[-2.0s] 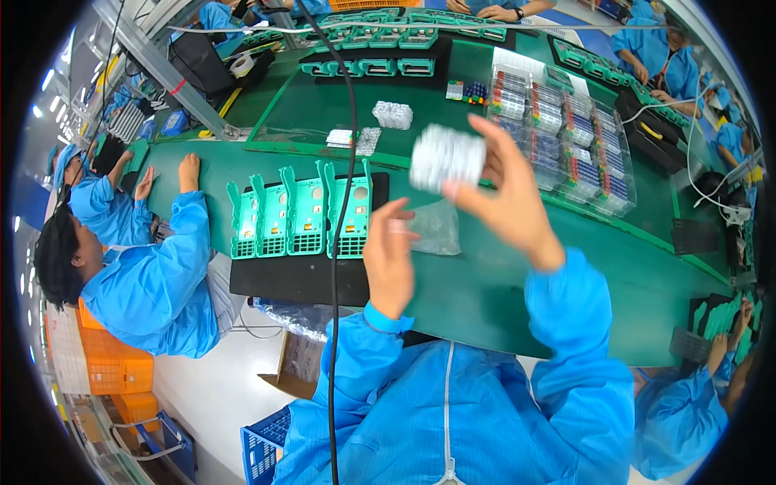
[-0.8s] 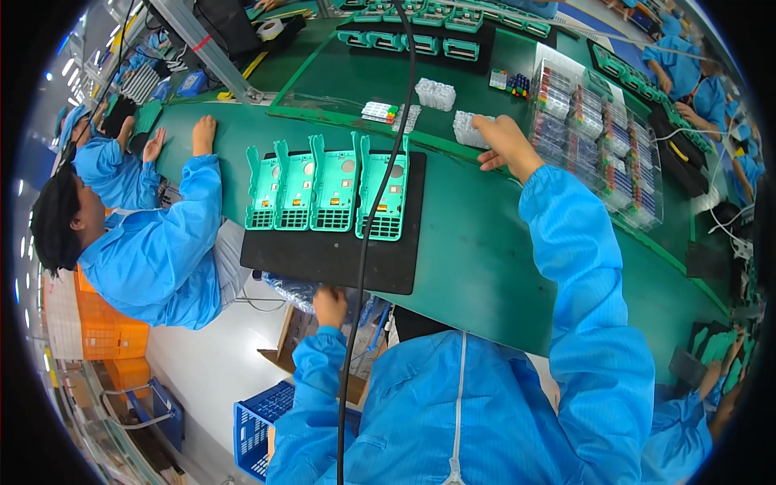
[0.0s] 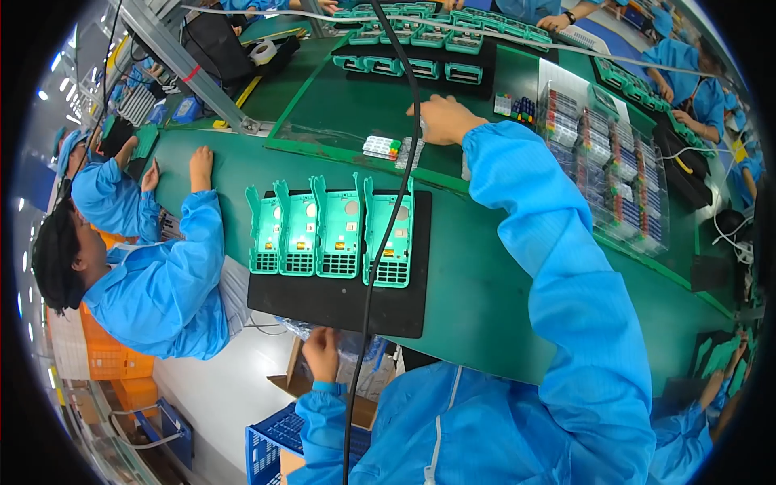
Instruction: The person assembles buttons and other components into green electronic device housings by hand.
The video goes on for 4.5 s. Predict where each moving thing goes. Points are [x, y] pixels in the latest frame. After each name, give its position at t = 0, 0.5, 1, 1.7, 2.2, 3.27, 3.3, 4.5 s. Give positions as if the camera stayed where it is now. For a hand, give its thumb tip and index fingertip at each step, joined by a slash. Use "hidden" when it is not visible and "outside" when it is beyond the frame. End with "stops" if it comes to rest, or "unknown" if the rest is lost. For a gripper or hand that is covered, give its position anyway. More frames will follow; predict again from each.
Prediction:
stack of translucent white key membranes: [426, 126] [430, 150] [436, 155] stops
black tray with four green housings: [341, 262] [341, 262] [348, 264] [502, 306] [555, 306] [555, 304] [556, 305] [557, 310]
keypad with coloured buttons: hidden hidden hidden hidden [618, 206] [623, 205] [624, 204] [538, 311]
left hand: [331, 330]/[331, 325] [241, 288]/[236, 280] [276, 244]/[254, 237] [419, 292]/[401, 262] [479, 290]/[477, 258] [479, 289]/[477, 259] [479, 289]/[477, 260] [528, 313]/[518, 298]
right hand: [431, 131]/[410, 110] [428, 170]/[421, 120] [464, 190]/[455, 126] [532, 344]/[535, 318] [627, 216]/[626, 195] [627, 218]/[627, 197] [629, 218]/[630, 198] [534, 323]/[536, 301]

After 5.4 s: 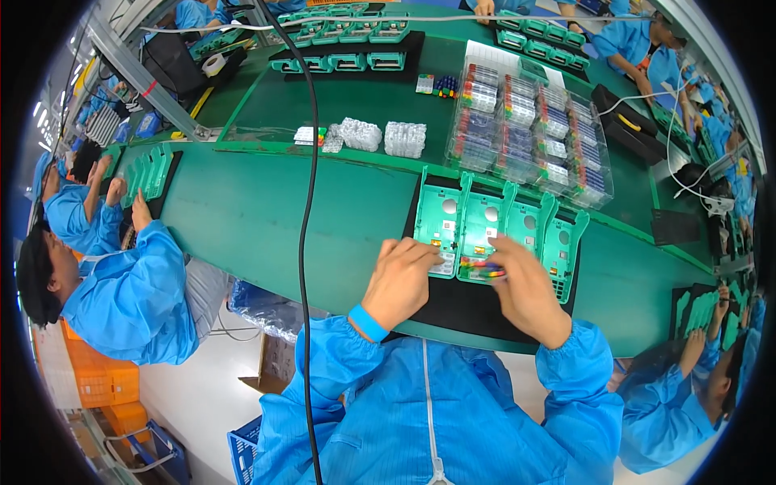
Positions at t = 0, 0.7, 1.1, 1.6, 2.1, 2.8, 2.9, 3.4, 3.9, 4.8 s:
keypad with coloured buttons: [485, 269] [489, 261] [520, 274] [504, 298] [557, 277] [553, 281] [555, 282] [549, 286] stops
left hand: [422, 266]/[438, 257] [427, 270]/[447, 266] [460, 278]/[474, 273] [463, 279]/[475, 277] [467, 278]/[478, 277] [501, 298]/[519, 279] [500, 303]/[518, 280] [499, 305]/[517, 279] [426, 274]/[429, 244] [431, 264]/[417, 232]
right hand: [489, 279]/[492, 258] [499, 280]/[492, 258] [527, 278]/[527, 267] [520, 297]/[516, 281] [565, 283]/[559, 264] [557, 289]/[552, 270] [558, 290]/[553, 270] [565, 305]/[549, 290] [561, 299]/[552, 292] [419, 141]/[415, 124]

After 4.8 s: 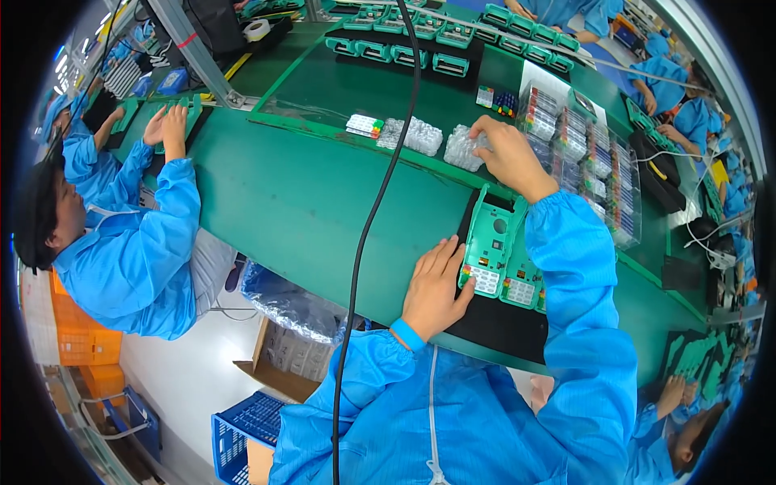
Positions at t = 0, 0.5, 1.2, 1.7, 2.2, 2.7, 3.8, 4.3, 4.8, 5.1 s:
small bunch of translucent key membranes: [473, 143] [491, 271] [520, 285] [515, 301] [550, 302] [557, 307] [577, 301] [577, 318] stops
left hand: [469, 279]/[460, 245] [448, 265]/[453, 250] [469, 276]/[475, 267] [482, 277]/[482, 271] [502, 285]/[510, 273] [508, 288]/[513, 283] [534, 297]/[542, 283] [535, 295]/[536, 291] [534, 300]/[535, 301] [534, 303]/[535, 303]
right hand: [476, 155]/[475, 137] [494, 287]/[499, 263] [521, 304]/[529, 283] [519, 317]/[526, 295] [547, 317]/[553, 289] [554, 324]/[561, 297] [572, 316]/[582, 287] [572, 337]/[582, 312] [571, 328]/[578, 305] [575, 327]/[584, 303]

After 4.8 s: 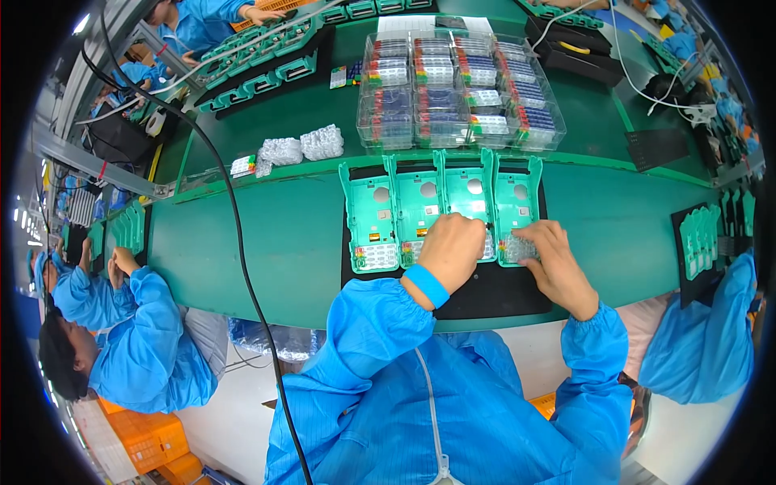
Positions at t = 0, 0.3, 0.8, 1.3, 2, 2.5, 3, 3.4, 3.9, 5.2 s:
black tray with four green housings: [445, 245] [445, 245] [445, 245] [445, 245] [430, 240] [528, 235] [572, 229] stops
keypad with coloured buttons: [376, 256] [376, 256] [376, 256] [376, 256] [370, 259] hidden hidden hidden [550, 252] [550, 252]
keypad with coloured buttons: [410, 253] [410, 253] [410, 253] [410, 253] [406, 255] [505, 253] [601, 249] stops
small bunch of translucent key membranes: [519, 249] [523, 243] [527, 272] [516, 251] [426, 223] [474, 188] [328, 134] [325, 138] [312, 142] hidden
left hand: [471, 247]/[473, 247] [472, 250]/[473, 250] [472, 247]/[475, 247] [476, 246]/[482, 242] [377, 251]/[356, 217] [503, 252]/[491, 214] [447, 289]/[450, 271] [402, 299]/[402, 286] [402, 297]/[401, 287] [403, 285]/[400, 258]
right hand: [527, 262]/[519, 234] [530, 259]/[524, 230] [532, 288]/[526, 259] [524, 267]/[514, 238] [439, 240]/[420, 208] [477, 216]/[460, 168] [343, 145]/[327, 127] [336, 143]/[327, 130] [326, 156]/[318, 144] [540, 105]/[524, 90]

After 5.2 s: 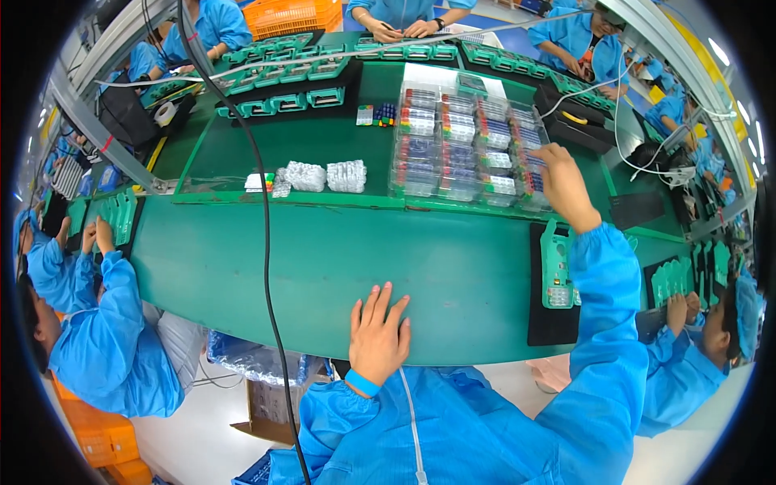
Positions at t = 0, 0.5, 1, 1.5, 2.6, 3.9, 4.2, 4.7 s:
black tray with four green housings: [116, 221] [116, 221] [116, 221] [116, 221] [116, 221] [401, 289] [406, 290] [424, 291]
keypad with coloured buttons: hidden hidden hidden hidden hidden [528, 159] [532, 157] [547, 150]
right hand: [542, 172]/[530, 157] [503, 241]/[503, 236] [502, 240]/[502, 235] [505, 239]/[510, 238] [540, 219]/[538, 215] [537, 173]/[530, 152] [537, 172]/[532, 151] [551, 170]/[547, 146]

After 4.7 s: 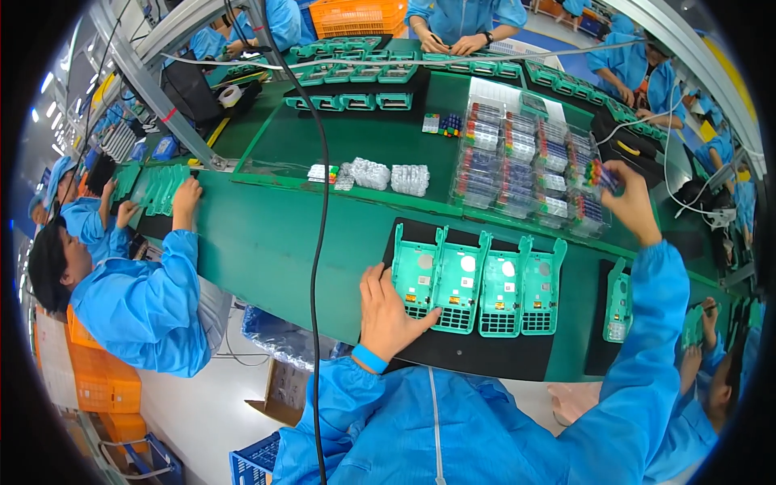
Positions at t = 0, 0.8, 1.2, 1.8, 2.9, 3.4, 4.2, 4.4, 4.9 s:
keypad with coloured buttons: [601, 177] [533, 328] [464, 342] [480, 325] [460, 332] [503, 329] [542, 329] stops
keypad with coloured buttons: hidden hidden hidden [411, 329] [431, 323] [427, 323] [420, 322] stops
left hand: [431, 309]/[392, 268] [445, 324]/[405, 277] [471, 365]/[473, 316] [420, 331]/[417, 319] [416, 329]/[428, 322] [442, 338]/[457, 330] [480, 340]/[496, 330] [493, 350]/[507, 339] [508, 342]/[513, 335]
right hand: [603, 197]/[602, 173] [529, 341]/[536, 314] [474, 348]/[461, 329] [483, 335]/[479, 314] [467, 342]/[466, 325] [508, 338]/[502, 321] [553, 336]/[543, 320] [551, 337]/[545, 317] [560, 342]/[547, 325]

